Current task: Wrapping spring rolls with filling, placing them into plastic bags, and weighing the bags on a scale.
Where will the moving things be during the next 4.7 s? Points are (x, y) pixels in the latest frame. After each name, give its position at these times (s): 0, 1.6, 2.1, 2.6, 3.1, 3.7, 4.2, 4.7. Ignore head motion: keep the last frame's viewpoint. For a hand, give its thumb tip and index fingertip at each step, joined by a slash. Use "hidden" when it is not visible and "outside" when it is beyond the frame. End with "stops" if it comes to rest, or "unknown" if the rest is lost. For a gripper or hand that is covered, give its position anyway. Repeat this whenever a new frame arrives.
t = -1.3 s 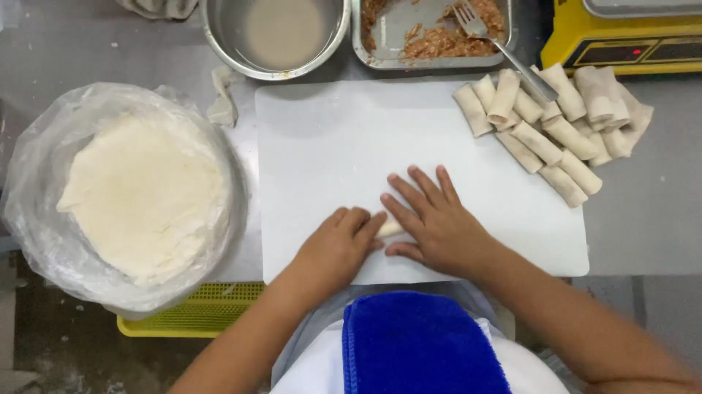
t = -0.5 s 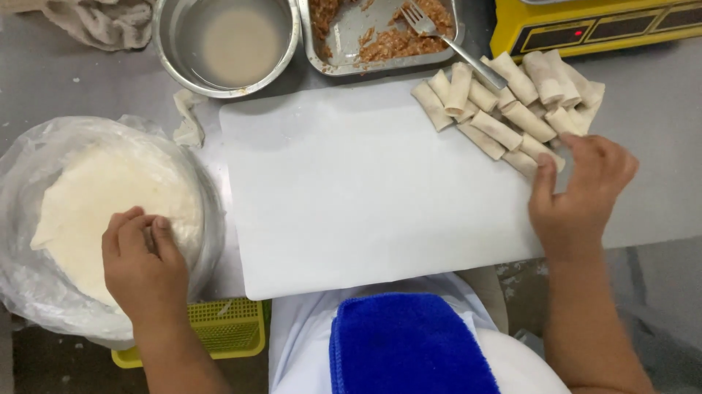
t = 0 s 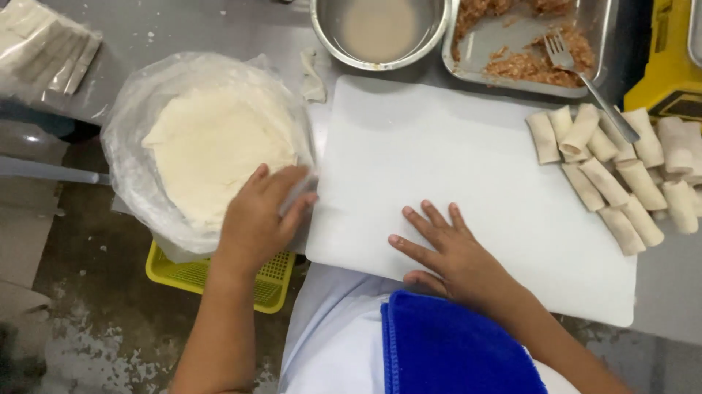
clear plastic bag: hidden hidden (486, 196) (451, 228) (400, 183) (441, 215) (328, 156) (315, 150)
spring roll: (579, 129) (579, 129) (579, 129) (579, 129) (566, 138) (550, 193) (550, 193) (543, 204)
right hand: (406, 280)/(389, 237) (481, 264)/(506, 230) (539, 234)/(538, 213) (533, 244)/(514, 234) (560, 166)/(558, 153) (512, 201)/(511, 194) (544, 157)/(563, 143) (576, 241)/(588, 227)

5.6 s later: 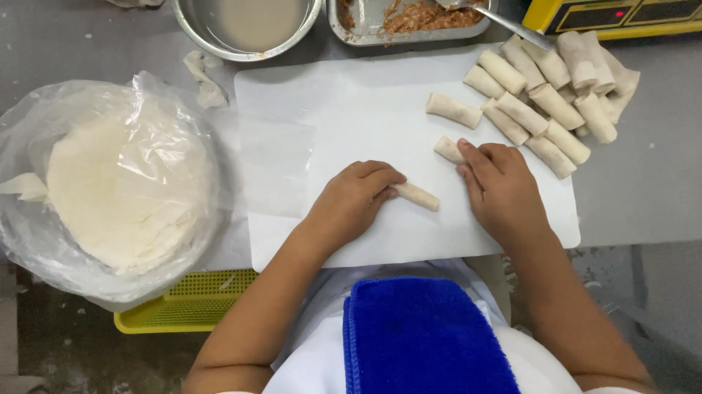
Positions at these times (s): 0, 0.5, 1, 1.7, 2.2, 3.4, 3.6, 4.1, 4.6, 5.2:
spring roll: (415, 195) (417, 197) (417, 197) (422, 197) (420, 195) (413, 208) stops
spring roll: (454, 152) (452, 156) (423, 181) (429, 185) (427, 182) (420, 198) (423, 205) (420, 201) stops
spring roll: (453, 111) (453, 111) (453, 111) (449, 136) (446, 161) (427, 185) (434, 195) (430, 191) stops
spring roll: (522, 114) (522, 114) (522, 114) (522, 114) (522, 114) (522, 114) (522, 114) (472, 154) (455, 159) (401, 125)
spring roll: (505, 123) (505, 123) (505, 123) (505, 123) (505, 123) (505, 123) (505, 123) (519, 121) (536, 119) (445, 179)
left hand: (396, 191)/(401, 179) (394, 187)/(400, 182) (396, 184)/(402, 175) (396, 185)/(415, 161) (393, 183)/(411, 156) (390, 194)/(417, 169) (398, 198)/(421, 176) (399, 169)/(423, 153) (444, 150)/(455, 146) (390, 120)/(394, 114)
right hand: (461, 170)/(467, 147) (471, 171)/(466, 154) (441, 198)/(435, 185) (460, 145)/(458, 129) (462, 169)/(459, 158) (412, 218)/(422, 179) (432, 216)/(442, 176) (494, 175)/(497, 158) (559, 142)/(566, 124) (470, 187)/(472, 176)

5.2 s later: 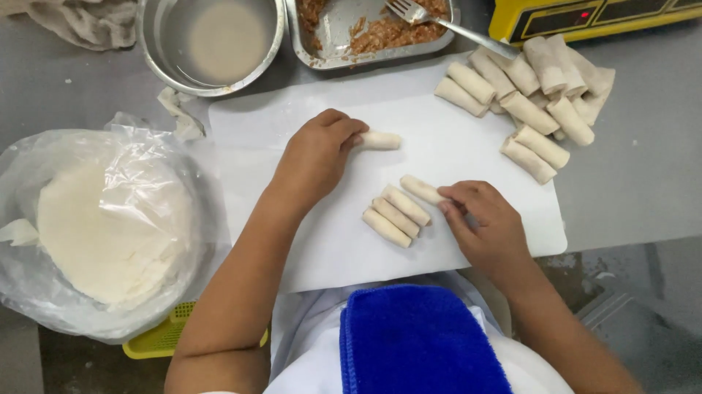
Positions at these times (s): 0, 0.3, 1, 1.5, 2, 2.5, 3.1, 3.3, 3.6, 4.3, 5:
clear plastic bag: (195, 184) (195, 184) (195, 184) (195, 184) (195, 184) (195, 184) (195, 184) (204, 203) (247, 171) (280, 162) (281, 170)
spring roll: (386, 228) (386, 228) (388, 229) (399, 229) (398, 231) (398, 231) (395, 231) (418, 228) (411, 212) (386, 257) (354, 235)
spring roll: (396, 217) (396, 217) (397, 217) (404, 216) (403, 218) (404, 218) (402, 218) (424, 214) (418, 198) (383, 241) (357, 220)
spring roll: (407, 205) (407, 205) (406, 206) (409, 204) (409, 206) (409, 204) (424, 201) (429, 200) (423, 184) (385, 221) (360, 205)
spring roll: (376, 140) (416, 159) (423, 179) (419, 178) (414, 177) (413, 177) (423, 178) (427, 179) (423, 165) (373, 198) (355, 186)
spring roll: (423, 192) (415, 189) (415, 194) (414, 191) (411, 191) (411, 191) (423, 190) (428, 190) (422, 175) (379, 209) (357, 196)
spring roll: (529, 114) (529, 114) (529, 114) (523, 109) (417, 160) (417, 162) (406, 165) (432, 163) (429, 151) (394, 161) (359, 172)
left hand: (361, 139)/(365, 131) (400, 151)/(404, 145) (401, 233)/(411, 166) (421, 262)/(415, 178) (381, 187)/(380, 142) (388, 185)/(384, 141) (394, 188)/(387, 144) (310, 221)/(306, 196) (272, 223)/(278, 210) (332, 209)/(335, 187) (321, 229)/(317, 210)
right hand: (444, 201)/(446, 189) (432, 209)/(434, 199) (436, 194)/(435, 179) (519, 135)/(520, 118) (429, 170)/(428, 156) (438, 172)/(433, 160) (379, 233)/(393, 165) (407, 233)/(419, 171) (396, 224)/(407, 158) (377, 274)/(353, 229) (342, 258)/(352, 194)

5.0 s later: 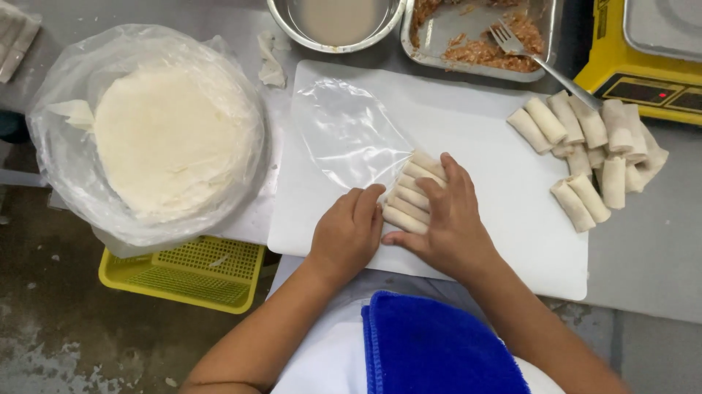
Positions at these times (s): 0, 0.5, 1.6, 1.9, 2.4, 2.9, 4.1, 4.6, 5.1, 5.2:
spring roll: (405, 221) (396, 209) hidden hidden (362, 206) (365, 205) (341, 189) (341, 180) (342, 172) (343, 170)
spring roll: (409, 209) hidden hidden hidden (373, 195) (374, 196) (354, 187) (354, 179) (353, 173) (355, 171)
spring roll: (414, 198) hidden hidden hidden (381, 183) (383, 185) (367, 183) (364, 181) (365, 173) (367, 173)
spring roll: (423, 176) (416, 182) hidden hidden (393, 161) (394, 164) (391, 172) stops
spring roll: (418, 187) hidden hidden hidden (386, 173) (386, 174) (378, 179) (378, 181) (377, 173) (379, 173)
spring roll: (429, 165) (418, 169) (418, 172) (400, 146) (401, 148) (398, 150) (403, 165) (406, 165) (408, 160) (409, 159)
left hand: (375, 206)/(380, 186) (378, 204)/(381, 185) (429, 217)/(423, 183) (419, 180)/(417, 173) (368, 229)/(357, 205) (358, 214)/(356, 209) (367, 224)/(346, 175) (378, 203)/(373, 178) (383, 210)/(377, 192) (384, 210)/(377, 194)
right hand: (385, 240)/(420, 182) (387, 213)/(392, 185) (426, 174)/(426, 167) (424, 176)/(425, 175) (370, 236)/(389, 189) (378, 231)/(387, 186) (400, 211)/(411, 171) (412, 219)/(405, 190) (395, 214)/(405, 188) (395, 212)/(406, 186)

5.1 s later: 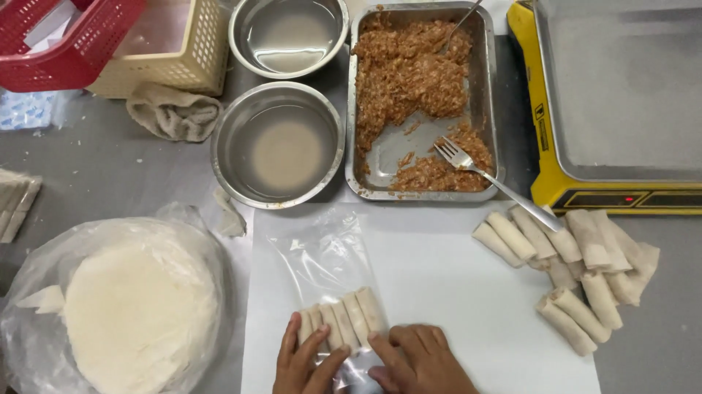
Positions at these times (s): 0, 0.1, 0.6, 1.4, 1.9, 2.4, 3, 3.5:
left hand: (351, 378)/(345, 348) (352, 375)/(346, 350) (357, 355)/(343, 351) (361, 353)/(345, 349) (362, 348)/(345, 348) (365, 346)/(346, 348) (360, 349)/(346, 348) (356, 354)/(346, 349)
right hand: (370, 365)/(374, 338) (370, 363)/(375, 337) (380, 353)/(377, 331) stops

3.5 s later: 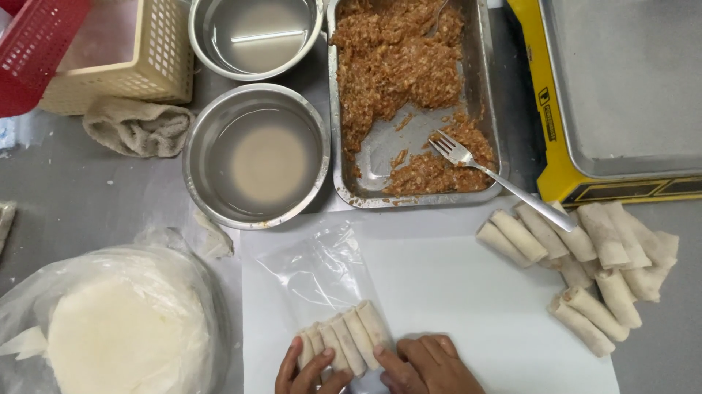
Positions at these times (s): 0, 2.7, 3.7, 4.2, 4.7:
clear plastic bag: (327, 302) (325, 303) (311, 340) (290, 357) (305, 338)
spring roll: (305, 349) (306, 353) (297, 380) (280, 386) hidden
spring roll: (319, 347) (318, 349) (312, 375) (294, 382) hidden
spring roll: (333, 346) (333, 350) (318, 369) (309, 380) hidden
spring roll: (361, 337) (362, 341) (343, 364) (330, 378) (340, 358)
spring roll: (348, 344) (348, 347) (331, 367) (320, 379) hidden
spring roll: (375, 325) (375, 327) (353, 343) (338, 369) (354, 353)
left hand: (361, 377)/(350, 372) (359, 370)/(344, 380) outside outside (351, 383)/(332, 363)
right hand: (386, 369)/(381, 351) (381, 376)/(383, 350) outside/(309, 371) outside/(328, 367) (384, 387)/(369, 368)

